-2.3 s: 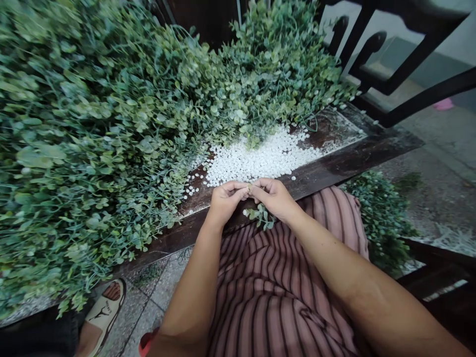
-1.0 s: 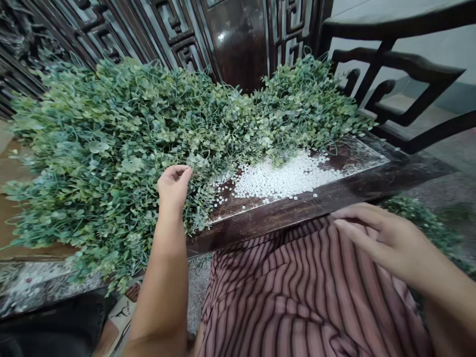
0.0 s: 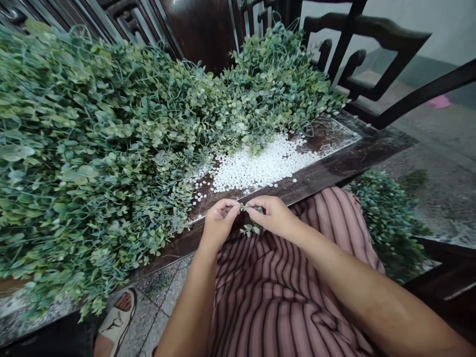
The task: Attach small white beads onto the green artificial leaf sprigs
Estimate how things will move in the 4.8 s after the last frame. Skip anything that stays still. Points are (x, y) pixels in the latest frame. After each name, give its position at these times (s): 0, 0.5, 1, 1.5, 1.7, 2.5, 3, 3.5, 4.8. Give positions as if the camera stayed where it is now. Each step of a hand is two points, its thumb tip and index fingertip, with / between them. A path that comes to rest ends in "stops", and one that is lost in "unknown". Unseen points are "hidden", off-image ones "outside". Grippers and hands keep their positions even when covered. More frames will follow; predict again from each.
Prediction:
green artificial leaf sprig: (250, 220) (264, 214) (261, 210) (264, 216) (263, 217) stops
left hand: (238, 205)/(237, 206) (229, 194)/(228, 187) (229, 188)/(230, 190) (242, 185)/(246, 190) (248, 188)/(252, 190) (251, 191)/(250, 191) (253, 193)/(249, 190) (255, 197)/(253, 195) (251, 192)/(249, 189)
right hand: (249, 209)/(250, 215) (257, 196)/(264, 207) (256, 195)/(261, 205) (255, 194)/(257, 202) (254, 195)/(257, 204) (253, 197)/(252, 205) (253, 196)/(251, 202) (253, 199)/(252, 206) (254, 196)/(255, 203)

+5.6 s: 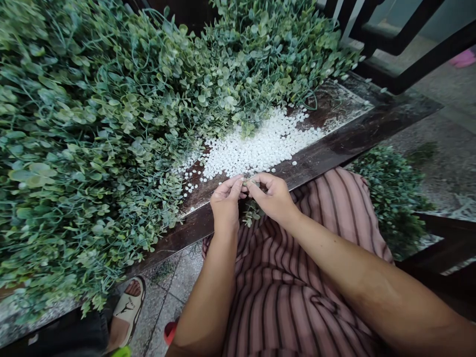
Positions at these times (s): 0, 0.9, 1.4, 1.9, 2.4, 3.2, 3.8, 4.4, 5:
green artificial leaf sprig: (252, 208) (251, 207) (254, 208) (255, 208) (256, 201) (255, 185) (258, 187) stops
left hand: (244, 180)/(242, 176) (244, 180)/(243, 176) (244, 180)/(243, 176) (246, 183)/(247, 180) (241, 184)/(242, 176) (245, 186)/(243, 187) (214, 188)/(214, 184) (221, 183)/(221, 182) (247, 187)/(244, 184)
right hand: (248, 184)/(250, 192) (248, 183)/(250, 192) (249, 183)/(248, 190) (251, 185)/(253, 192) (250, 175)/(254, 183) (246, 192)/(249, 189) (257, 180)/(255, 182) (253, 181)/(258, 192) (250, 186)/(255, 193)

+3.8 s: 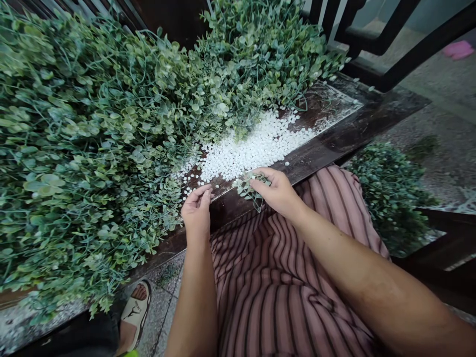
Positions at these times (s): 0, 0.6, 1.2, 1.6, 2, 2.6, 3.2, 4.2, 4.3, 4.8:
left hand: (210, 191)/(210, 187) (217, 186)/(217, 185) (239, 189)/(237, 185) (237, 189)/(236, 186) (239, 189)/(239, 188) (237, 189)/(235, 190) (239, 188)/(237, 189) (244, 188)/(240, 188) (243, 186)/(239, 185) (246, 193)/(240, 186)
right hand: (249, 181)/(248, 183) (245, 182)/(251, 193) (242, 188)/(248, 194) (241, 190)/(247, 196) (242, 192)/(249, 196) (240, 191)/(247, 197) (242, 189)/(251, 196) (242, 189)/(253, 195) (242, 187)/(252, 194) (244, 182)/(249, 184)

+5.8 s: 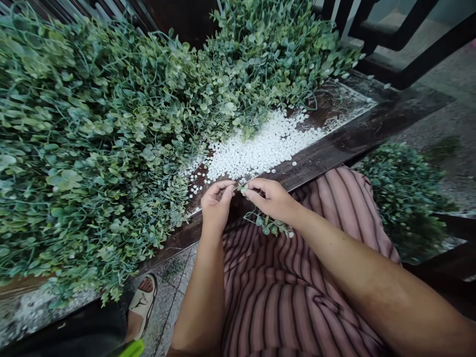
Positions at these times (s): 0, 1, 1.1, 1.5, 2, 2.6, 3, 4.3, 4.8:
green artificial leaf sprig: (264, 216) (265, 215) (265, 215) (266, 216) (264, 217) (264, 216) (264, 216) (260, 205) hidden
left hand: (230, 186)/(231, 183) (237, 183)/(235, 179) (242, 184)/(240, 180) (243, 183)/(240, 180) (242, 183)/(240, 179) (244, 183)/(240, 179) (244, 184)/(242, 179) (245, 188)/(246, 180) (204, 177)/(202, 170)

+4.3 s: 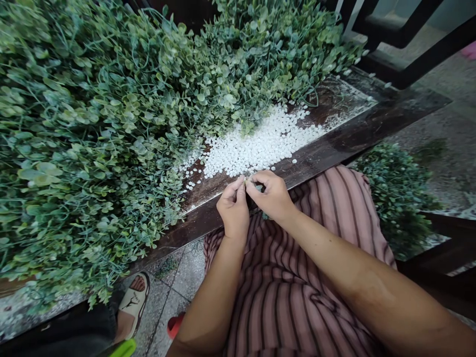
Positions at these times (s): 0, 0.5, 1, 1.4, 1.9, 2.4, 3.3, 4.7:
green artificial leaf sprig: hidden hidden hidden (171, 168) (238, 178) (252, 184) (252, 188) (251, 197)
left hand: (244, 186)/(244, 178) (201, 173)/(199, 165) (189, 162)/(192, 165) (169, 160)/(166, 165) (245, 194)/(240, 197) (265, 195)/(258, 197) (218, 171)/(221, 167) (244, 183)/(240, 177)

